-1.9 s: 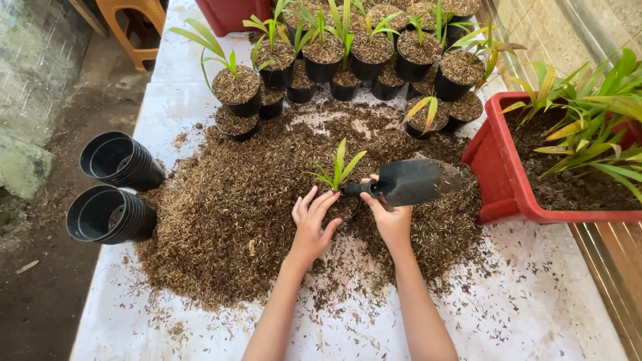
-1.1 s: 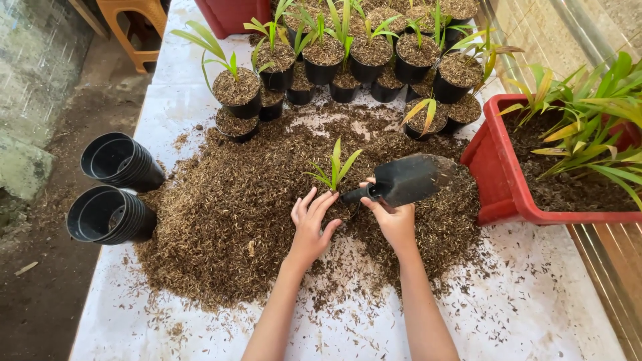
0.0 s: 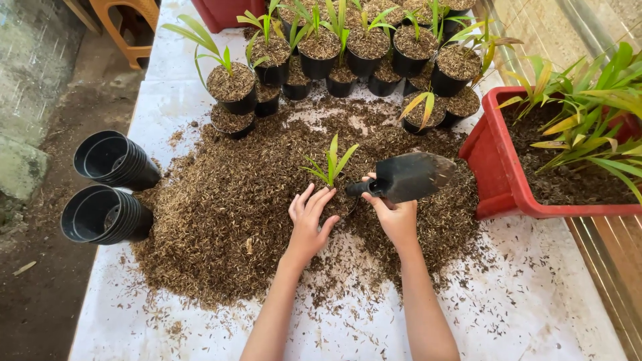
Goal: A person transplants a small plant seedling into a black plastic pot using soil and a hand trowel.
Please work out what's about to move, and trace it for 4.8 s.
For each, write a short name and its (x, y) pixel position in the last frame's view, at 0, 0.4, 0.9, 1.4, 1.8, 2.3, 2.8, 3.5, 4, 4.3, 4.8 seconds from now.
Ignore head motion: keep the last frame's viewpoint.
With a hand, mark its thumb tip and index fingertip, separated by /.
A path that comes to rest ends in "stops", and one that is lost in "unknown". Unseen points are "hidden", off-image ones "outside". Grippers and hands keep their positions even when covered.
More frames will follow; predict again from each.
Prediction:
black hand trowel: (403, 178) (398, 179) (393, 182) (395, 181) (382, 183) (380, 184) (395, 179) (421, 174) (417, 178) (392, 181) (403, 181)
left hand: (339, 216)/(334, 191) (339, 216)/(334, 191) (341, 217)/(334, 191) (339, 218)/(332, 192) (339, 218)/(333, 191) (339, 219)/(331, 191) (340, 218)/(333, 191) (344, 220)/(317, 196) (324, 214)/(310, 182) (338, 217)/(313, 181) (341, 218)/(316, 182)
right hand: (364, 193)/(371, 174) (358, 195)/(363, 176) (361, 202)/(361, 182) (357, 200)/(360, 180) (352, 203)/(352, 184) (347, 202)/(349, 184) (360, 197)/(364, 178) (379, 186)/(386, 169) (375, 187)/(383, 169) (357, 193)/(363, 175) (364, 193)/(369, 175)

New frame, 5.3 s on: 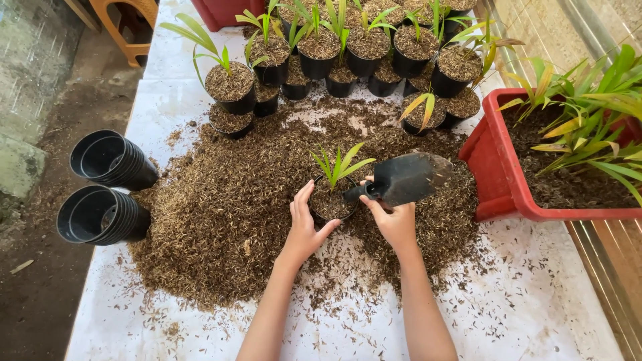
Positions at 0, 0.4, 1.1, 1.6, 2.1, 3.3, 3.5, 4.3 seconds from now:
black hand trowel: (397, 180) (412, 179) (406, 182) (400, 184) (420, 181) (409, 180) stops
left hand: (339, 221)/(315, 185) (328, 216)/(310, 180) (337, 218)/(310, 185) (319, 213)/(311, 180) (337, 218)/(314, 186) (335, 217)/(316, 184) (335, 216)/(316, 182) (320, 210)/(313, 179)
right hand: (364, 195)/(369, 179) (373, 193)/(381, 179) (367, 191)/(373, 177) (364, 193)/(371, 178) (379, 189)/(388, 173) (372, 191)/(378, 175) (376, 190)/(385, 173) (374, 187)/(383, 171)

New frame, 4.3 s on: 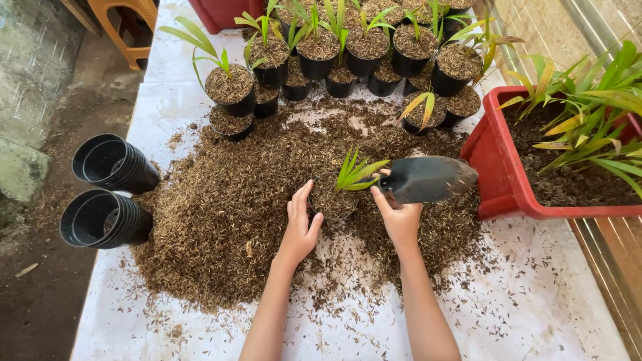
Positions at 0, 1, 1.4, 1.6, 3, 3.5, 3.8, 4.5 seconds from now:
black hand trowel: (414, 180) (409, 180) (419, 179) (416, 178) (420, 173) (402, 210) (422, 188) (397, 161)
left hand: (321, 212)/(314, 180) (343, 218)/(344, 194) (343, 215)/(342, 190) (344, 217)/(339, 189) (339, 216)/(332, 191) stops
right hand: (375, 187)/(384, 172) (371, 189)/(380, 171) (379, 193)/(389, 177) (377, 189)/(384, 171) (399, 193)/(399, 199) (413, 231)/(413, 214) (420, 211)/(431, 193) (405, 190)/(410, 165)

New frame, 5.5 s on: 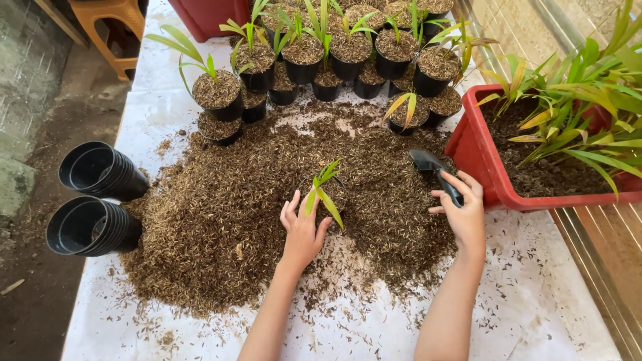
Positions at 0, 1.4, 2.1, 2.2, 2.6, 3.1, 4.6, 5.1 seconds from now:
black hand trowel: (433, 170) (432, 180) (381, 178) (374, 178) (383, 173) (378, 175) (337, 188) (338, 189)
right hand: (444, 195)/(446, 171) (470, 182)/(453, 183) (415, 182)/(404, 181) (408, 184)/(399, 181) (417, 185)/(409, 180) (421, 182)/(411, 180) (348, 225)/(333, 204) (349, 224)/(334, 205)

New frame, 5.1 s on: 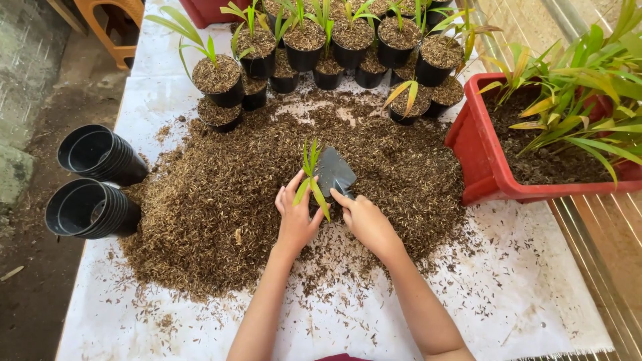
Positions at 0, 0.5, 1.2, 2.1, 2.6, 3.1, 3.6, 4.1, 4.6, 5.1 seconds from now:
black hand trowel: (337, 175) (337, 175) (346, 172) (341, 175) (349, 173) (410, 160) (430, 151) (425, 160) (427, 164) (400, 163)
left hand: (330, 204)/(316, 176) (330, 203)/(316, 176) (320, 204)/(304, 187) (321, 202)/(306, 179) (321, 203)/(306, 179) (321, 201)/(306, 178) (324, 203)/(306, 177) (327, 203)/(300, 175) (315, 203)/(297, 179) (306, 199)/(297, 180)
right hand: (347, 211)/(333, 192) (347, 213)/(333, 194) (358, 203)/(347, 188) (347, 211)/(337, 193) (367, 200)/(355, 185) (427, 181)/(430, 166) (432, 162)/(441, 150) (440, 164)/(430, 162) (460, 165)/(446, 165) (435, 162)/(421, 162)

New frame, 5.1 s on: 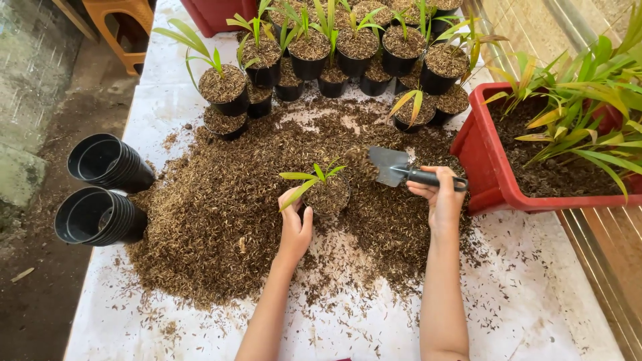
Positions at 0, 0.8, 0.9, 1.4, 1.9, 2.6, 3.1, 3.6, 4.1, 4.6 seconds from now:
black hand trowel: (404, 171) (382, 171) (382, 171) (385, 170) (367, 177) (391, 165) (440, 163) (426, 171) (414, 169) (387, 172)
left hand: (309, 207)/(301, 188) (339, 217)/(305, 196) (336, 214)/(305, 194) (314, 211)/(300, 179) (313, 209)/(290, 181) (327, 213)/(302, 191) (306, 207)/(294, 180) (330, 214)/(303, 185) stops
right hand: (439, 171)/(425, 171) (415, 171)/(401, 169) (415, 171)/(402, 170) (417, 170)/(405, 168) (393, 183)/(383, 181) (423, 173)/(413, 173) (453, 173)/(446, 171) (451, 174)/(437, 175) (460, 170)/(446, 174) (428, 175)/(413, 180)

